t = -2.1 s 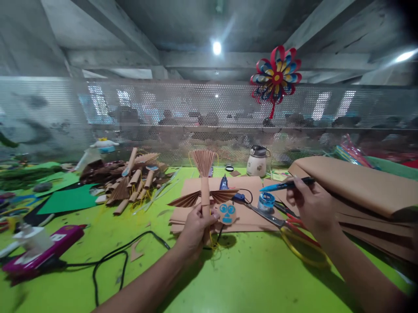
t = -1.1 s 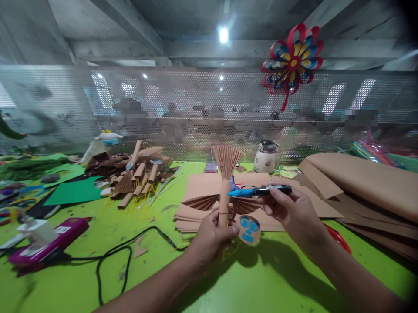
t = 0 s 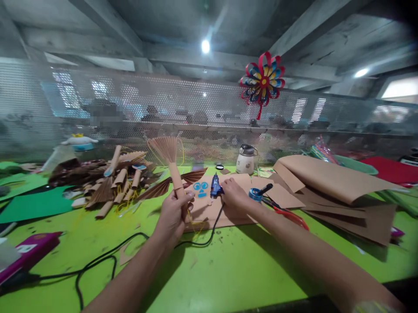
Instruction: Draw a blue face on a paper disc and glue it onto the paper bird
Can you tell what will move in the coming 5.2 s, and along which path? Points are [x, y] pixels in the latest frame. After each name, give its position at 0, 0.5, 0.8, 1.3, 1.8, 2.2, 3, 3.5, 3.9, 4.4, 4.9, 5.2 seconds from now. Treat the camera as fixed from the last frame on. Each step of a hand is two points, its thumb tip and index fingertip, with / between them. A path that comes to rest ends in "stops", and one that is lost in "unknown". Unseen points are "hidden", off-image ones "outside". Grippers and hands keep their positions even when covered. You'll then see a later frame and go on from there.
pleated brown paper bird: [178, 184] [179, 185] [193, 188] [204, 194] stops
paper disc with blue face: [201, 190] [203, 191] [215, 204] [227, 215] stops
blue glue gun: [216, 187] [232, 170] [248, 177] [240, 190] [239, 191] stops
left hand: [194, 189]/[189, 187] [191, 187]/[192, 188] [205, 198]/[204, 203] [223, 216]/[215, 210] stops
right hand: [215, 186]/[215, 181] [225, 174]/[227, 174] [252, 180]/[243, 191] [246, 194]/[237, 210] [244, 195]/[239, 214] [244, 195]/[242, 214] [241, 196]/[240, 213] [242, 196]/[242, 214] [242, 194]/[241, 211] [238, 196]/[238, 211] [240, 198]/[239, 212] [241, 199]/[242, 213]

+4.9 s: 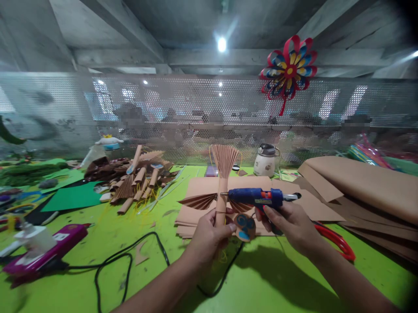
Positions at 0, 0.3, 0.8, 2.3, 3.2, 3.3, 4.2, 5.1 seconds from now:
pleated brown paper bird: [221, 200] [221, 200] [219, 200] [220, 199] [221, 198] [220, 198] [181, 178] [199, 186]
paper disc with blue face: [244, 228] [244, 227] [246, 227] [245, 228] [247, 228] [247, 228] [211, 186] [223, 199]
blue glue gun: [259, 200] [259, 200] [261, 200] [258, 203] [260, 199] [262, 198] [262, 173] [229, 186]
left hand: [239, 226]/[231, 216] [239, 225]/[230, 215] [239, 225]/[228, 218] [237, 228]/[231, 216] [241, 228]/[232, 218] [241, 227]/[231, 221] [202, 184]/[197, 184] [211, 192]/[211, 192]
right hand: [262, 207]/[260, 222] [264, 208]/[263, 223] [266, 206]/[262, 222] [262, 212]/[269, 230] [266, 207]/[266, 224] [267, 207]/[265, 223] [251, 175]/[252, 179] [228, 186]/[229, 178]

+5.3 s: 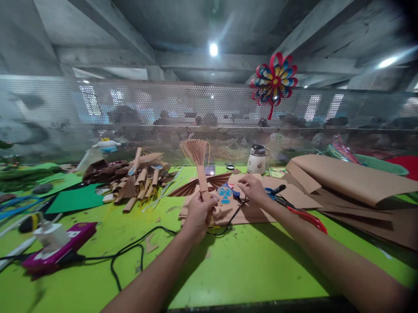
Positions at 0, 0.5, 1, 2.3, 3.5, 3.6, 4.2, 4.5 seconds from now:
pleated brown paper bird: [202, 183] [208, 187] [219, 192] [229, 188] [230, 187] [230, 187] [228, 187] [227, 187]
paper disc with blue face: [225, 196] [231, 200] [236, 194] [233, 192] [233, 193] [233, 194] [230, 193] [228, 192]
left hand: [215, 190]/[214, 190] [221, 196]/[220, 200] [227, 200]/[228, 212] [236, 206]/[235, 207] [233, 200]/[237, 212] [232, 200]/[237, 213] [229, 199]/[236, 212] [228, 199]/[233, 211]
right hand: [234, 182]/[235, 177] [235, 202]/[238, 207] [242, 195]/[246, 203] [240, 192]/[242, 201] [239, 193]/[244, 203] [239, 194]/[244, 203] [241, 196]/[246, 205] [241, 199]/[233, 206]

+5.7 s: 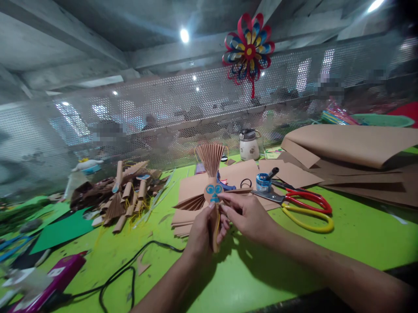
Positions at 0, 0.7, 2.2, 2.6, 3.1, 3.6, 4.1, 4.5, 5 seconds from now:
pleated brown paper bird: [213, 186] [213, 186] [213, 186] [214, 186] [215, 186] [213, 185] [204, 184] [192, 184] [197, 184]
paper disc with blue face: [214, 193] [214, 194] [214, 194] [216, 194] [215, 195] [213, 193] [205, 190] [194, 186] [199, 185]
left hand: [218, 202]/[226, 215] [216, 202]/[227, 218] [214, 200]/[226, 213] [215, 201]/[226, 217] [222, 212]/[225, 220] [219, 208]/[225, 221] [210, 198]/[217, 206] [204, 194]/[210, 199] [211, 198]/[218, 206]
right hand: [223, 207]/[211, 199] [223, 209]/[212, 205] [222, 211]/[213, 206] [225, 212]/[212, 194] [227, 215]/[214, 194] [227, 215]/[214, 193] [251, 172]/[256, 189] [211, 231]/[213, 232] [204, 242]/[217, 238]

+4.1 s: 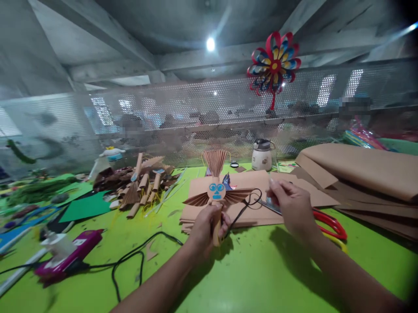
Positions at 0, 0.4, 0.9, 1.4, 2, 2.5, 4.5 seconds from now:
pleated brown paper bird: [216, 186] [206, 183] [212, 184] [214, 185] [218, 186] [218, 186] hidden
paper disc with blue face: [216, 191] [208, 186] [214, 186] [214, 186] [218, 187] [219, 187] hidden
left hand: [220, 200]/[226, 209] [216, 195]/[221, 201] [225, 199]/[228, 209] [221, 199]/[226, 212] [218, 198]/[227, 211] [221, 202]/[231, 213] unknown
right hand: [266, 181]/[268, 199] [220, 231]/[221, 232] [212, 239]/[224, 239] [213, 263]/[220, 251] [216, 281]/[215, 261] [222, 285]/[220, 264] [230, 235]/[229, 241]

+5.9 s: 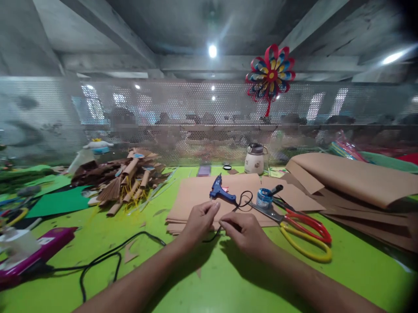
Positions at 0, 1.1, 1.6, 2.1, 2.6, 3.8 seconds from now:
left hand: [222, 205]/[221, 208] [231, 207]/[235, 209] [227, 204]/[223, 219] [190, 177]/[193, 187] [219, 203]/[218, 199] [205, 187]/[201, 183]
right hand: [223, 224]/[220, 233] [236, 205]/[234, 209] [232, 212]/[227, 205] [236, 199]/[236, 201] [222, 194]/[224, 187] outside/[307, 299]

